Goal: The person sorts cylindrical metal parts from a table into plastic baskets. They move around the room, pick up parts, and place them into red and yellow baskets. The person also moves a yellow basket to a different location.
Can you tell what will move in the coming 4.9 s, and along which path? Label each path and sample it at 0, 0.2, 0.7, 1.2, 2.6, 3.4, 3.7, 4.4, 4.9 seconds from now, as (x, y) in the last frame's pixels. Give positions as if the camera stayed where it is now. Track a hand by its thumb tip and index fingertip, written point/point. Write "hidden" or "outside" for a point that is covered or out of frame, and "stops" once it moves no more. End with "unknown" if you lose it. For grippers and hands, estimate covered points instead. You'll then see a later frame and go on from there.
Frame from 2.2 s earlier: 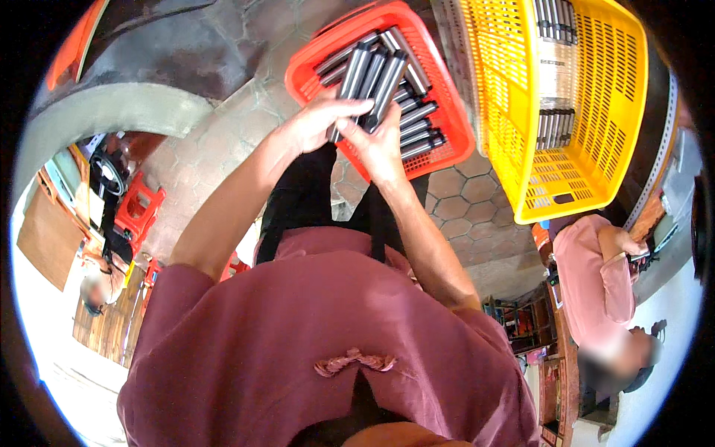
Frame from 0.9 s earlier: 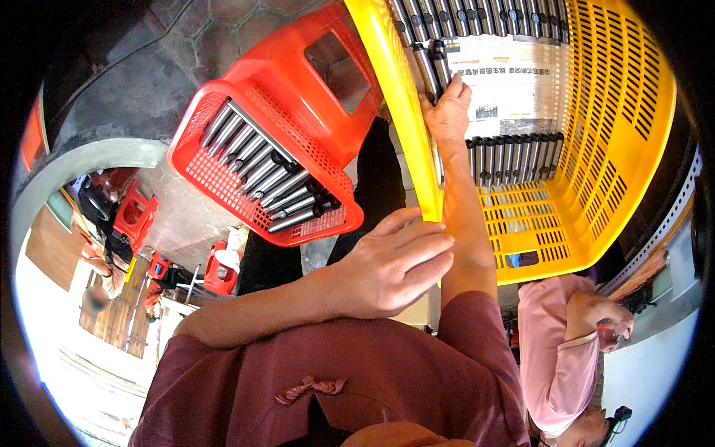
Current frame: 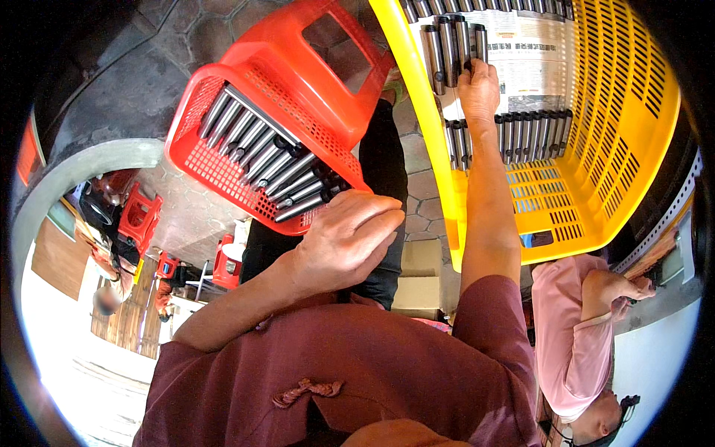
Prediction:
left hand: (386, 235)/(397, 218) (386, 232)/(396, 215) (386, 229)/(397, 210) (385, 225)/(393, 206) (380, 222)/(387, 197) (372, 217)/(376, 194) (371, 216)/(374, 193) stops
right hand: (464, 69)/(474, 61) (465, 69)/(472, 64) (453, 74)/(464, 74) (446, 80)/(456, 83) (437, 83)/(442, 91) (442, 78)/(447, 93) (458, 72)/(470, 77) (485, 77)/(501, 74) (465, 57)/(476, 55)

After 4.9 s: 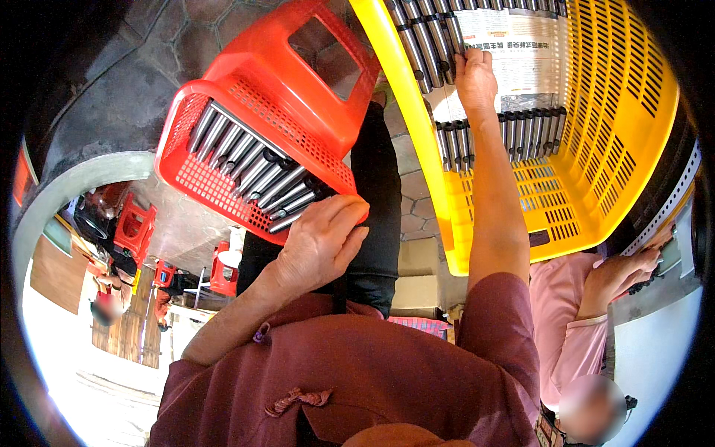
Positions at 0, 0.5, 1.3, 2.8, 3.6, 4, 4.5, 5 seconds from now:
pair of metal cylinders: hidden hidden hidden (477, 161) (466, 39) (472, 50) (480, 48) (458, 47)
metal cylinder with black end: hidden hidden hidden (248, 181) (318, 200) (319, 204) (320, 200) (329, 199)
left hand: (362, 231)/(364, 208) (347, 229)/(350, 207) (279, 224)/(278, 213) (228, 145)/(255, 130) (311, 181)/(327, 167) (314, 188)/(325, 177) (318, 189)/(328, 176) (326, 189)/(337, 171)
right hand: (456, 57)/(468, 55) (457, 52)/(469, 46) (270, 178)/(260, 162) (413, 177)/(430, 136) (463, 51)/(479, 45) (503, 62)/(504, 47) (484, 53)/(500, 55) (469, 56)/(475, 51)

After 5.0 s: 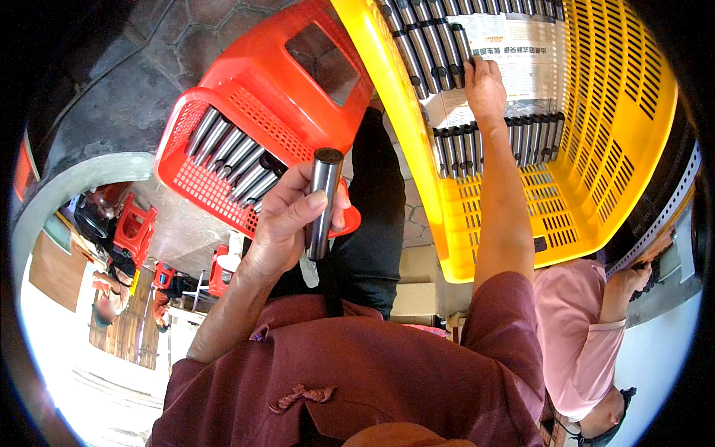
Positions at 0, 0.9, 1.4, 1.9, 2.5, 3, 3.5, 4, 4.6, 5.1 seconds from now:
metal cylinder with black end: (322, 205) (302, 210) (272, 268) (348, 282) (477, 38) (474, 43) (479, 45) (479, 45) (479, 45) hidden
left hand: (319, 194)/(332, 176) (286, 163)/(327, 155) (278, 219)/(313, 219) (321, 235)/(371, 228) (324, 206)/(342, 195) (324, 221)/(340, 207) (320, 225)/(334, 208) (317, 218)/(330, 203) (291, 230)/(305, 211) (243, 206)/(247, 196)
right hand: (469, 63)/(475, 58) (449, 129)/(445, 103) (314, 234)/(288, 180) (428, 243)/(423, 212) (481, 63)/(490, 55) (479, 67)/(493, 56) (438, 103)/(444, 84) (448, 97)/(460, 78) (477, 63)/(492, 48) (437, 170)/(443, 152)

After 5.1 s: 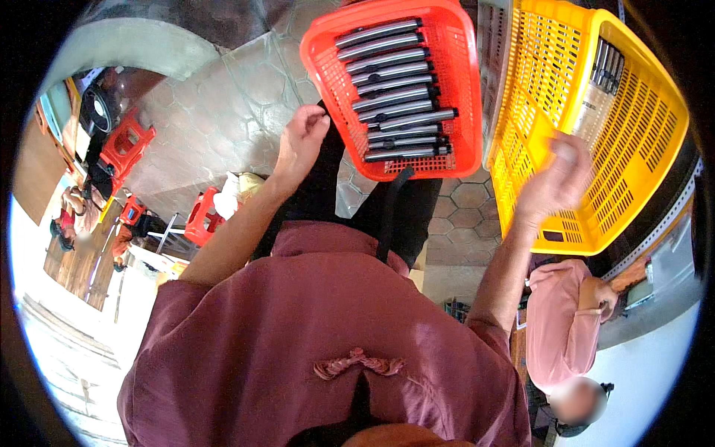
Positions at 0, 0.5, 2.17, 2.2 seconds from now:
red plastic basket: (397, 92) (421, 86) (418, 73) (419, 73)
left hand: (330, 119)/(331, 112) (370, 85)/(369, 90) (366, 99)/(366, 89) (366, 102)/(367, 94)
right hand: (555, 143)/(560, 134) (428, 84)/(444, 56) (395, 91)/(434, 71) (397, 92)/(435, 73)

